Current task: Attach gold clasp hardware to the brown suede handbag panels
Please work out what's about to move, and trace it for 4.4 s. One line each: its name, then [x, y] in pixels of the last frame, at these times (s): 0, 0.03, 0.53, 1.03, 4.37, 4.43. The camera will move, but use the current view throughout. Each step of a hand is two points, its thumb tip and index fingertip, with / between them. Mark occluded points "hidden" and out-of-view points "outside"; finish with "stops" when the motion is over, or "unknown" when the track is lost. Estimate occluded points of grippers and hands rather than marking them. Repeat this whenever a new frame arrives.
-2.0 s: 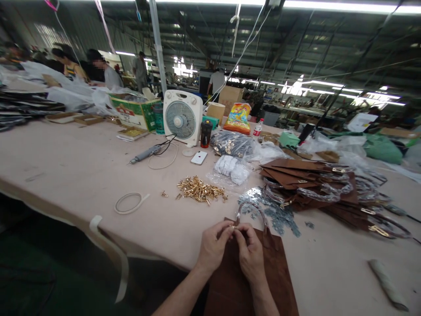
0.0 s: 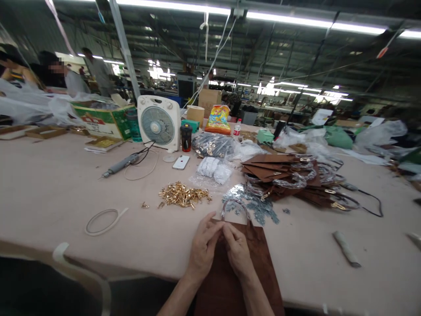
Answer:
brown suede handbag panel: [238, 268] [239, 269] [230, 272] [232, 278] [232, 271] [232, 270]
left hand: [216, 231]/[223, 222] [216, 231]/[222, 221] [207, 229]/[207, 214] [226, 237]/[221, 232] unknown

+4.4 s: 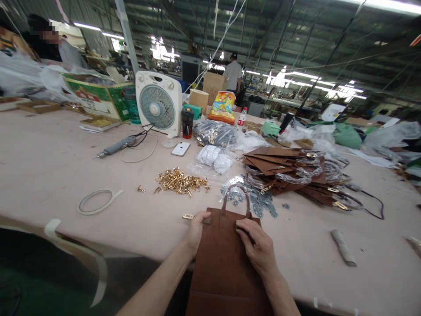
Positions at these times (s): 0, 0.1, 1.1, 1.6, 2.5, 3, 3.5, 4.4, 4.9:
brown suede handbag panel: [227, 262] [227, 261] [228, 262] [230, 251] [234, 237] [237, 242] [224, 264] [226, 263] [224, 259]
small gold pronged stud: hidden hidden hidden hidden hidden [194, 186] [223, 201] [212, 221] [206, 220]
right hand: [241, 231]/[235, 226] [241, 232]/[235, 225] [244, 235]/[234, 224] [241, 241]/[235, 227] [190, 188]/[188, 189] [194, 187]/[195, 188] [221, 204]/[224, 200] [209, 226]/[213, 221] [206, 224]/[209, 222]

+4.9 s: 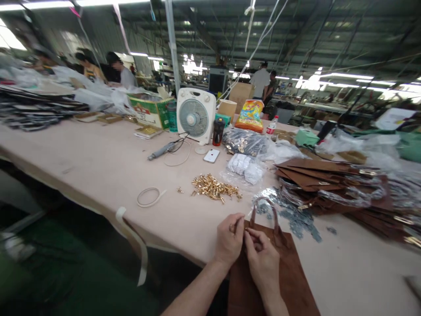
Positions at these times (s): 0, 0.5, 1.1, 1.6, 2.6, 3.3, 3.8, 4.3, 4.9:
brown suede handbag panel: [268, 274] [268, 253] [264, 256] [268, 275] [282, 292] [281, 293] [281, 293] [276, 293] [277, 290]
small gold pronged stud: hidden hidden [220, 198] [275, 190] [300, 248] [304, 253] [299, 252] hidden hidden
left hand: [243, 221]/[247, 218] [240, 225]/[246, 220] [236, 223]/[242, 220] [244, 218]/[244, 214] [294, 255]/[300, 240] [301, 262]/[309, 251] [302, 261]/[303, 251] [288, 237]/[294, 240] [311, 242]/[313, 237]
right hand: [248, 234]/[247, 232] [244, 206]/[243, 205] [224, 202]/[222, 204] [272, 192]/[273, 190] [302, 251]/[300, 244] [302, 256]/[294, 249] [303, 254]/[294, 250] [318, 251]/[312, 245] [298, 251]/[292, 247]

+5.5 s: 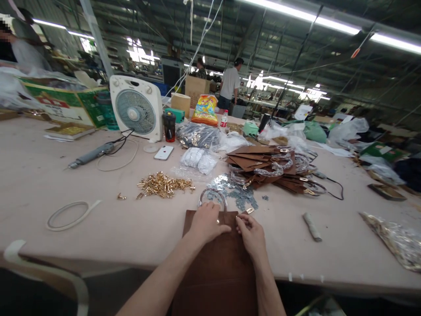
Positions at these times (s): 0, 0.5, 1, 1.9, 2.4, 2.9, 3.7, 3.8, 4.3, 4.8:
brown suede handbag panel: [218, 265] [217, 264] [215, 261] [220, 263] [224, 265] [229, 270] [216, 265] [217, 265] [214, 254] [219, 239]
left hand: [230, 226]/[222, 213] [236, 232]/[222, 212] [232, 229]/[223, 213] unknown
right hand: [237, 217]/[237, 217] [236, 219]/[236, 219] [232, 219]/[232, 219] [263, 233]/[250, 226] [288, 263]/[259, 240] [262, 235]/[263, 218] [239, 230]/[235, 221] [239, 230]/[234, 221] [225, 235]/[220, 221] [252, 204]/[251, 196]

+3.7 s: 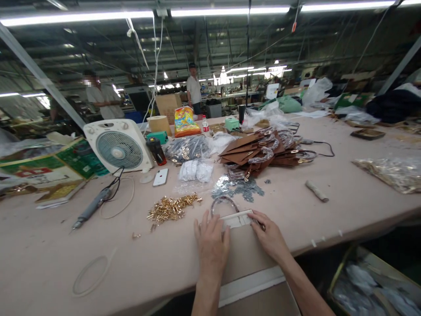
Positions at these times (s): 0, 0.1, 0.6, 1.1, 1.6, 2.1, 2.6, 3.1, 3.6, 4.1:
brown suede handbag panel: [245, 262] [246, 261] [239, 252] [239, 237] [237, 239] [245, 259] [243, 261] stops
silver metal backing plate: hidden hidden hidden hidden [252, 185] [261, 184] [228, 220] [227, 223] stops
left hand: [223, 228]/[226, 222] [227, 229]/[228, 220] [226, 228]/[228, 217] [226, 227]/[227, 216] [226, 227]/[228, 216] [234, 232]/[228, 216] [237, 231]/[227, 217] [235, 230]/[225, 217] [235, 230]/[225, 218] [240, 234]/[226, 219]
right hand: [253, 221]/[247, 215] [253, 222]/[246, 215] [242, 231]/[233, 220] [256, 193]/[253, 187] [251, 182]/[252, 182] [258, 181]/[260, 181] [227, 218]/[227, 217] [222, 223]/[226, 225] [225, 224]/[226, 225] [228, 224]/[225, 228]

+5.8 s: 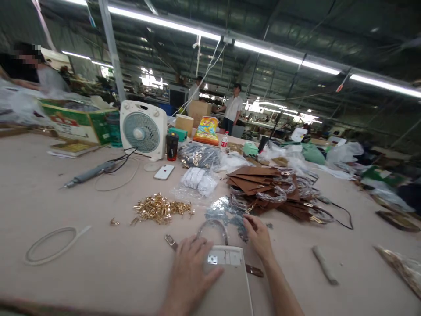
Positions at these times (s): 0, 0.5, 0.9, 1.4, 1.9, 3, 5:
right hand: [245, 219]/[242, 217] [231, 209]/[226, 205] [230, 231]/[227, 218] [246, 241]/[249, 226] [256, 227]/[253, 219] [249, 221]/[246, 220] unknown

